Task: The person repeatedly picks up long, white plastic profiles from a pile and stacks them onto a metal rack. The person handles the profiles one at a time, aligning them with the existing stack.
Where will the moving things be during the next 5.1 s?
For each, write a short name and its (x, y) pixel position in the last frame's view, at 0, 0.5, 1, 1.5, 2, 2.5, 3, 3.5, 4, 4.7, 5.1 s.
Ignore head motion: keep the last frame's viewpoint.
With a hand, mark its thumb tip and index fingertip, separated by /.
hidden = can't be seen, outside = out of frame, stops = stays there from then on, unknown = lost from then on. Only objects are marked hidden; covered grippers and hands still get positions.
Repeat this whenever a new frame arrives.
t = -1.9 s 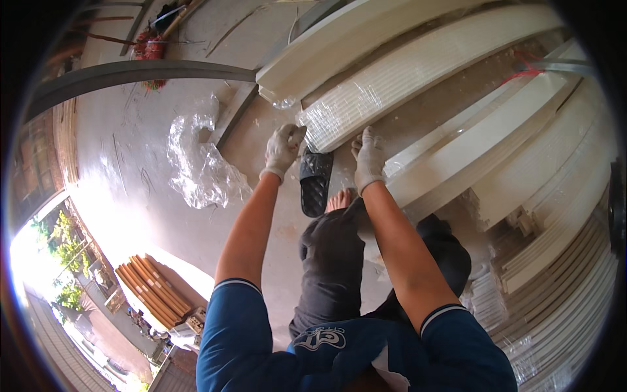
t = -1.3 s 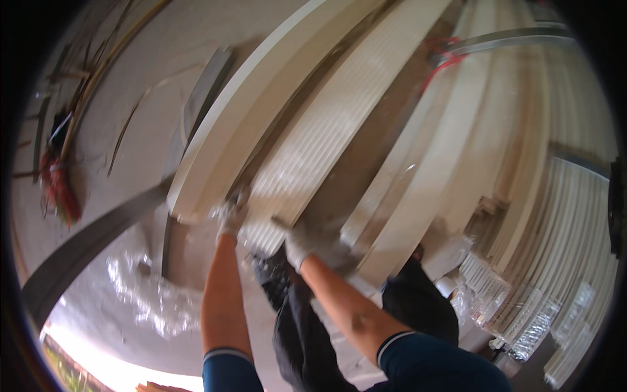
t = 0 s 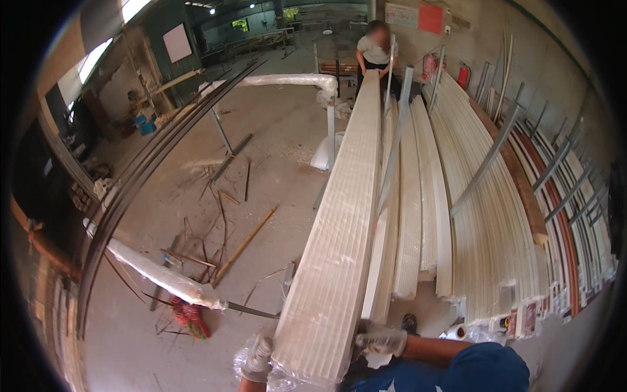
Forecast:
wide plastic-wrapped bundle of white profiles: (343, 206) (351, 180) (368, 156) (431, 149) (508, 195) (439, 227) (404, 249) (408, 242) (413, 231) (411, 239) (411, 239)
thick stack of white angle profiles: (318, 238) (318, 238) (318, 238) (318, 238) (318, 238) (318, 238) (318, 238) (318, 238) (318, 238) (318, 238) (315, 253)
left hand: (265, 344)/(289, 321) (301, 365)/(215, 340) (350, 344)/(243, 341) (497, 318)/(468, 209) (530, 290)/(504, 266) (433, 306)/(423, 303) (400, 286)/(394, 287) (400, 279)/(392, 281) (413, 271)/(402, 269) (344, 288)/(340, 282) (284, 300)/(280, 303)
right hand: (357, 338)/(337, 329) (472, 314)/(393, 264) (477, 273)/(442, 243) (561, 247)/(558, 237) (550, 266)/(532, 256) (452, 301)/(443, 301) (410, 289)/(408, 289) (415, 278)/(414, 283) (417, 279)/(419, 287) (394, 275)/(397, 269) (329, 302)/(331, 300)

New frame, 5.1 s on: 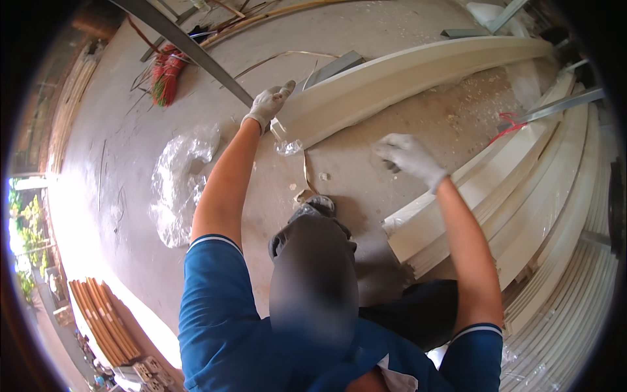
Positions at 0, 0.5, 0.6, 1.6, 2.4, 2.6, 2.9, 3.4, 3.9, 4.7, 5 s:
small stack of white angle profiles: (573, 216) (573, 216) (573, 216) (573, 216) (561, 251) (551, 241) (543, 212) (543, 203) (544, 200) (561, 196) (561, 196)
thick stack of white angle profiles: (402, 78) (393, 86) (405, 83) (474, 86) (474, 86) (474, 86) (474, 86) (474, 86) (474, 86) (474, 86) (390, 77)
left hand: (294, 83)/(285, 92) (302, 92)/(310, 104) (304, 91)/(313, 104) (497, 275)/(503, 270) (526, 317)/(523, 309) (529, 300)/(520, 292) (530, 268)/(516, 268) (529, 266)/(516, 250) (508, 299)/(526, 248) (347, 101)/(347, 95) (291, 88)/(286, 100)
right hand: (375, 148)/(378, 150) (316, 129)/(311, 131) (320, 123)/(311, 127) (528, 322)/(529, 322) (526, 314)/(520, 298) (532, 303)/(528, 288) (532, 270)/(525, 259) (528, 258)/(520, 246) (535, 263)/(528, 250) (521, 226)/(524, 208) (351, 133)/(348, 138)

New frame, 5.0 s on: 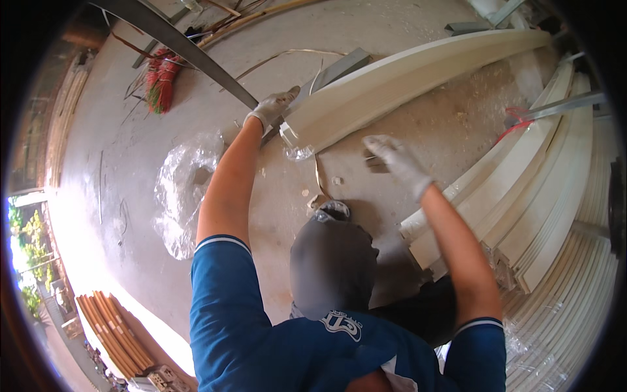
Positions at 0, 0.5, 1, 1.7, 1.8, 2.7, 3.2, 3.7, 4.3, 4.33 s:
thick stack of white angle profiles: (402, 76) (394, 86) (414, 78) (442, 81) (443, 78) hidden hidden hidden hidden hidden
left hand: (298, 90)/(293, 102) (315, 100)/(315, 112) (315, 104)/(324, 112) (331, 106)/(348, 118) (334, 100)/(352, 114) (536, 80)/(490, 124) unknown
right hand: (369, 140)/(364, 144) (340, 126)/(328, 136) (358, 131)/(333, 129) (378, 135)/(342, 130) (381, 133)/(345, 127) (552, 201)/(498, 173) unknown

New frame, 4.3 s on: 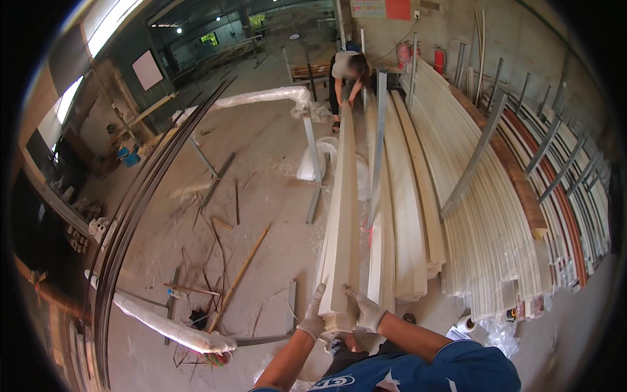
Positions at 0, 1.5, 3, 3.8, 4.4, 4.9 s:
thick stack of white angle profiles: (343, 216) (348, 210) (324, 261) (325, 251) (336, 203) (337, 187)
left hand: (321, 284)/(336, 285) (314, 283)/(330, 283) (300, 309)/(308, 313) (299, 313)/(310, 312) (303, 299)/(314, 291) (275, 263)/(324, 250)
right hand: (346, 284)/(337, 291) (339, 286)/(331, 293) (328, 303)/(324, 317) (325, 306)/(318, 313) (338, 275)/(330, 274) (362, 228)/(332, 226)

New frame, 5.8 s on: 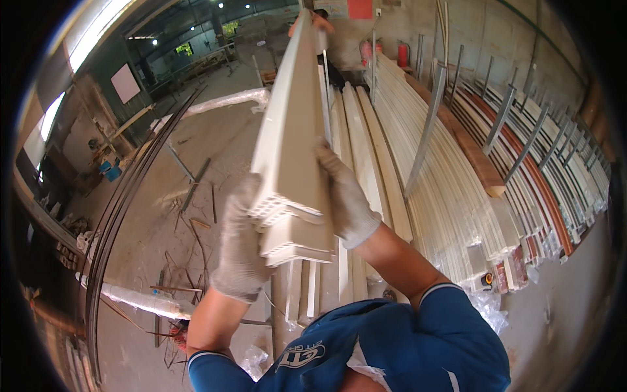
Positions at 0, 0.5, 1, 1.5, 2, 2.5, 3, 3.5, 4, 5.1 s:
thick stack of white angle profiles: (292, 132) (388, 122) (403, 147) (385, 175) (391, 192) (400, 198) (403, 215) (405, 218) (406, 210) (402, 199)
left hand: (244, 176)/(276, 166) (378, 132)/(395, 136) (429, 209)/(434, 206) (397, 229)/(387, 229) (401, 225)/(395, 227) (410, 229)/(408, 231) (405, 229)/(402, 227) (340, 239)/(339, 241) (349, 238)/(350, 238) (346, 252)/(345, 251)
right hand: (318, 140)/(296, 140) (431, 119)/(391, 118) (440, 189)/(423, 192) (409, 219)/(397, 222) (411, 217)/(403, 218) (418, 222)/(412, 223) (419, 242)/(425, 232) (417, 240)/(422, 235) (416, 230)/(420, 226) (406, 222)/(414, 208)

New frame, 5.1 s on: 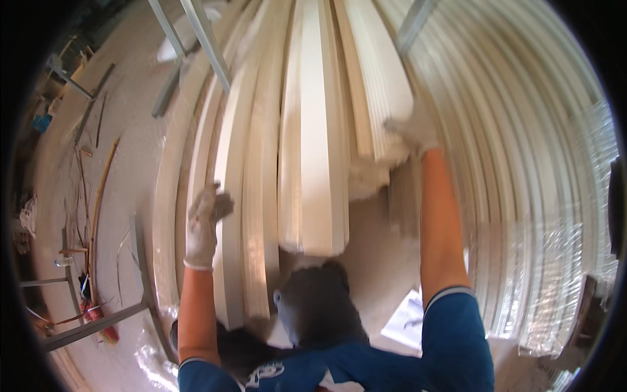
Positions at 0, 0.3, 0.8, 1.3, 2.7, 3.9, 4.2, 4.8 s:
thick stack of white angle profiles: (380, 73) (378, 52) (352, 39) stops
narrow white angle profile: (203, 142) (203, 142) (203, 142) (204, 152) (162, 180) (201, 193) (204, 174) (162, 148)
narrow plastic-wrapped white profile bundle: (171, 157) (171, 157) (171, 157) (171, 157) (171, 157) (203, 195) (204, 181) (193, 159)
left hand: (208, 194)/(217, 185) (202, 207)/(202, 188) (198, 294)/(185, 285) (217, 291)/(201, 284) (152, 293)/(144, 279) (179, 282)/(190, 279) (203, 287)/(192, 287) (133, 309)/(158, 297)
right hand: (386, 121)/(407, 96) (393, 116)/(421, 92) (238, 148)/(243, 119) (203, 237)/(202, 217) (140, 256)/(146, 252) (200, 262)/(197, 274) (209, 257)/(198, 264) (142, 302)/(155, 287)

